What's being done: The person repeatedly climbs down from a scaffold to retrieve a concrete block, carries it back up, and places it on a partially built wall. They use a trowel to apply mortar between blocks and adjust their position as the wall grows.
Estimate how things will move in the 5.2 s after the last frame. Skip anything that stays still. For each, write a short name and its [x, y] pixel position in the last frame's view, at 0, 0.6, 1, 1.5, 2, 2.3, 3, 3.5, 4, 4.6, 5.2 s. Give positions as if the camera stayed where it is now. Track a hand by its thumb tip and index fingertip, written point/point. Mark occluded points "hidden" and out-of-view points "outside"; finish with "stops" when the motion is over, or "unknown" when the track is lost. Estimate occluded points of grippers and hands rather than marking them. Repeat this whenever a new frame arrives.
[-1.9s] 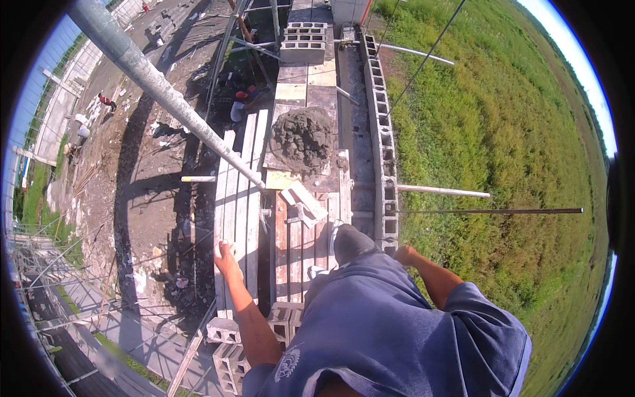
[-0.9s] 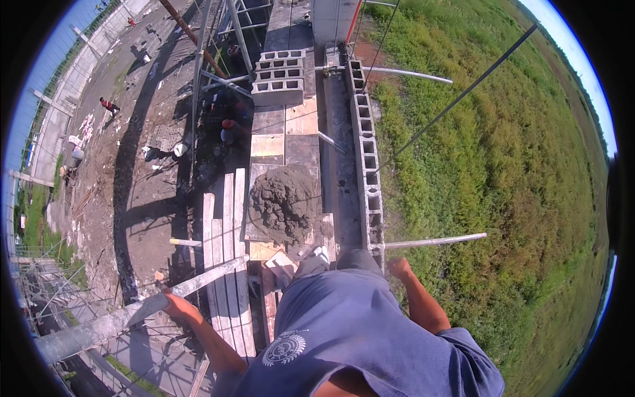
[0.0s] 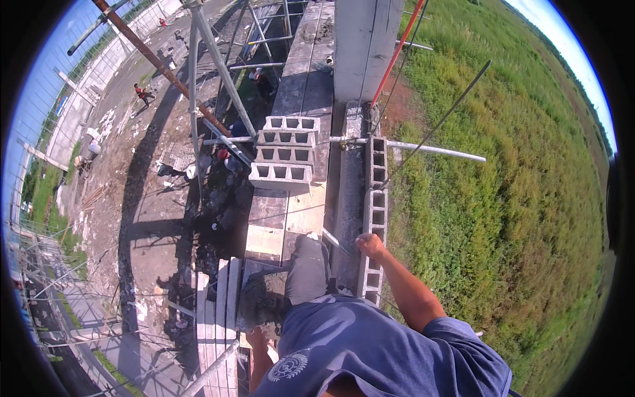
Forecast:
light gray hollow concrete block: hidden hidden hidden hidden [244, 124] [244, 124] [244, 124] [244, 124] [244, 124] [196, 128] [252, 91]
left hand: [254, 328]/[255, 327] [229, 122]/[222, 125] [209, 58]/[191, 71] [201, 82]/[193, 91] [214, 109]/[211, 118] [225, 118]/[227, 132] [281, 69]/[282, 75] [318, 61]/[321, 66] [338, 47]/[341, 52] [337, 45]/[340, 48] [231, 34]/[222, 45]
right hand: [358, 241]/[360, 243] [385, 177]/[385, 184] [380, 131]/[381, 136] [332, 90]/[330, 93] [303, 45]/[303, 48] [313, 38]/[314, 40] [283, 26]/[285, 28] [253, 43]/[256, 44] [236, 64]/[242, 65] [202, 70]/[202, 75] [234, 41]/[234, 44]

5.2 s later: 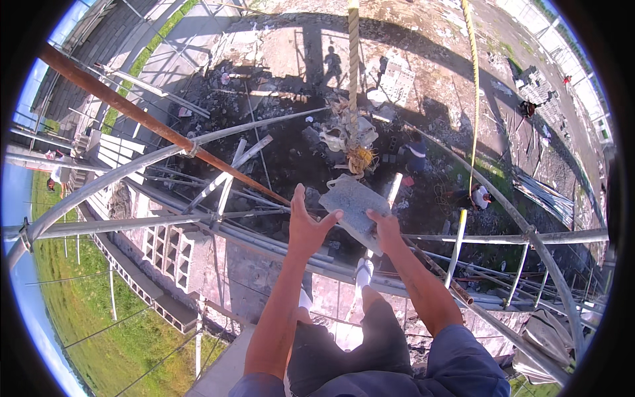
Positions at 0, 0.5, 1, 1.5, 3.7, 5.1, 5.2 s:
light gray hollow concrete block: [355, 208] [409, 279] [412, 269] [395, 281] [245, 211] [179, 197] [174, 193]
yellow hoist rope with knotted hook: [357, 154] [409, 222] [392, 217] [349, 249] hidden hidden hidden
left hand: [337, 217]/[298, 190] [372, 259]/[367, 258] [395, 256]/[394, 250] [358, 290]/[355, 280] [70, 301]/[70, 299] [96, 278]/[99, 278] [93, 269]/[96, 269]
right hand: [369, 212]/[370, 208] [432, 299]/[430, 293] [429, 302]/[425, 290] [417, 304]/[414, 295] [159, 238]/[167, 233] [109, 207]/[116, 205] [106, 205]/[112, 203]

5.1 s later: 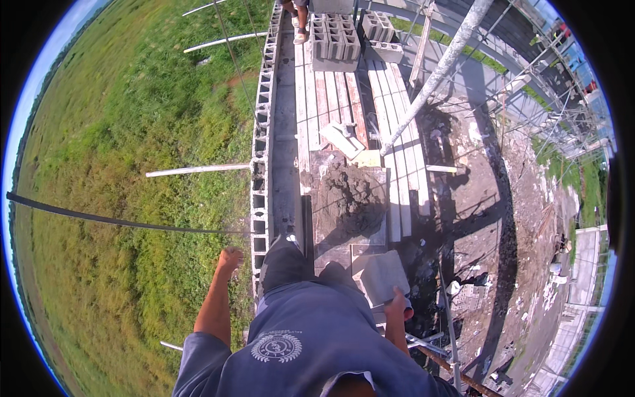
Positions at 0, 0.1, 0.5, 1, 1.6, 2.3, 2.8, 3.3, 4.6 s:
light gray hollow concrete block: [382, 278] [382, 264] [371, 203] [357, 121] [352, 10] outside [335, 7] outside outside
left hand: [240, 252]/[241, 253] [245, 232]/[247, 233] [245, 141]/[247, 143] [262, 70]/[264, 74] [266, 36]/[267, 39] [302, 16]/[301, 22] [319, 30]/[314, 36] [318, 18]/[314, 22] [358, 38]/[355, 43]
right hand: [395, 287]/[394, 286] [395, 275]/[395, 274] [390, 216]/[388, 220] [370, 139]/[369, 145] [368, 29]/[370, 32] [318, 20]/[320, 22] [344, 23]/[349, 23] [344, 19]/[349, 19] [297, 108]/[291, 114]

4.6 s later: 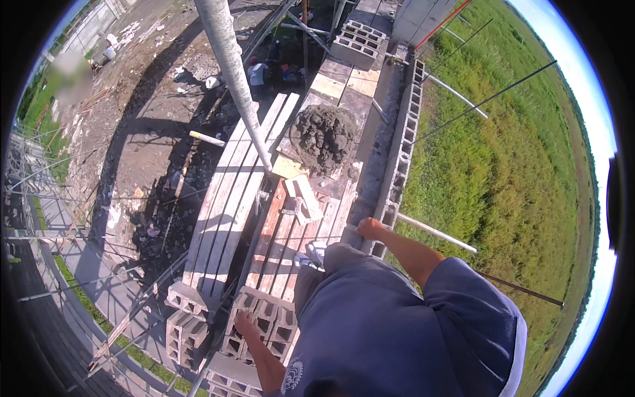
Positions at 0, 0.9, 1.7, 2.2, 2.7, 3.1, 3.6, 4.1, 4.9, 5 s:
left hand: [239, 311]/[242, 310] [225, 133]/[214, 139] [266, 157]/[261, 162] [341, 83]/[340, 88] outside outside outside outside outside outside
right hand: [357, 230]/[362, 229] [407, 210]/[406, 216] [419, 122]/[420, 128] [417, 79]/[417, 83] [428, 60]/[428, 65] [424, 46]/[422, 48] [391, 15]/[390, 18] outside outside outside

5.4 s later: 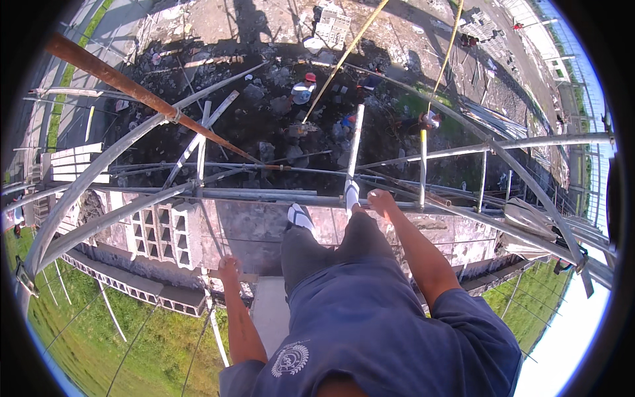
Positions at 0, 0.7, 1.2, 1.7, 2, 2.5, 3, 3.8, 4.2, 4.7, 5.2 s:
dark gray hollow concrete block: [299, 129] [299, 129] [299, 129] [299, 129] [299, 129] [322, 91] [338, 119] [373, 239] [248, 309] [168, 284] [125, 297]
left hand: [230, 259]/[230, 256] [296, 270]/[294, 270] [296, 267]/[293, 265] [292, 280]/[289, 281] [289, 280]/[287, 282] [289, 269]/[285, 270] [343, 115]/[302, 101] [367, 171]/[359, 168] [234, 217]/[234, 215] [156, 339]/[161, 336] [135, 345]/[136, 340]
right hand: [369, 197]/[368, 198] [320, 165]/[320, 169] [329, 149]/[329, 158] [349, 122]/[350, 135] [356, 118]/[355, 129] [332, 87]/[330, 87] [345, 126]/[344, 119] [405, 174]/[404, 169] [308, 171]/[306, 162] [207, 193]/[217, 186] [157, 223]/[164, 218]

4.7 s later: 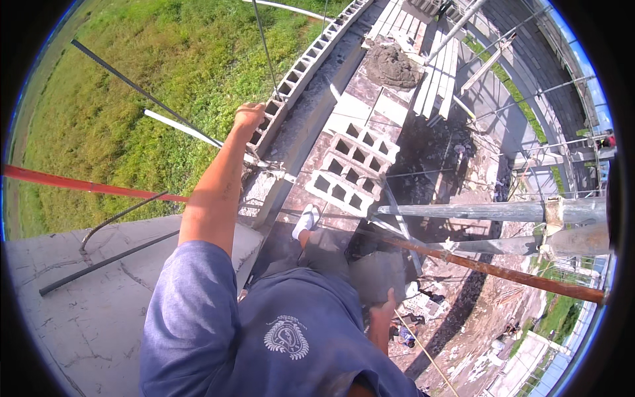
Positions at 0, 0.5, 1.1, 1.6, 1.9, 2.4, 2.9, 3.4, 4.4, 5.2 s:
dark gray hollow concrete block: [377, 278] [383, 165] [385, 40] [417, 27] [425, 10] outside outside outside outside outside
left hand: [265, 106]/[263, 113] [274, 64]/[276, 69] [326, 39]/[327, 44] [332, 3]/[330, 7] outside outside outside outside outside outside
right hand: [393, 289]/[388, 286] [395, 225]/[389, 224] [402, 148]/[397, 152] [412, 106]/[407, 112] [426, 80]/[423, 88] [429, 43]/[424, 48] [431, 19]/[428, 25] outside [450, 2]/[444, 5] [440, 3]/[442, 6]

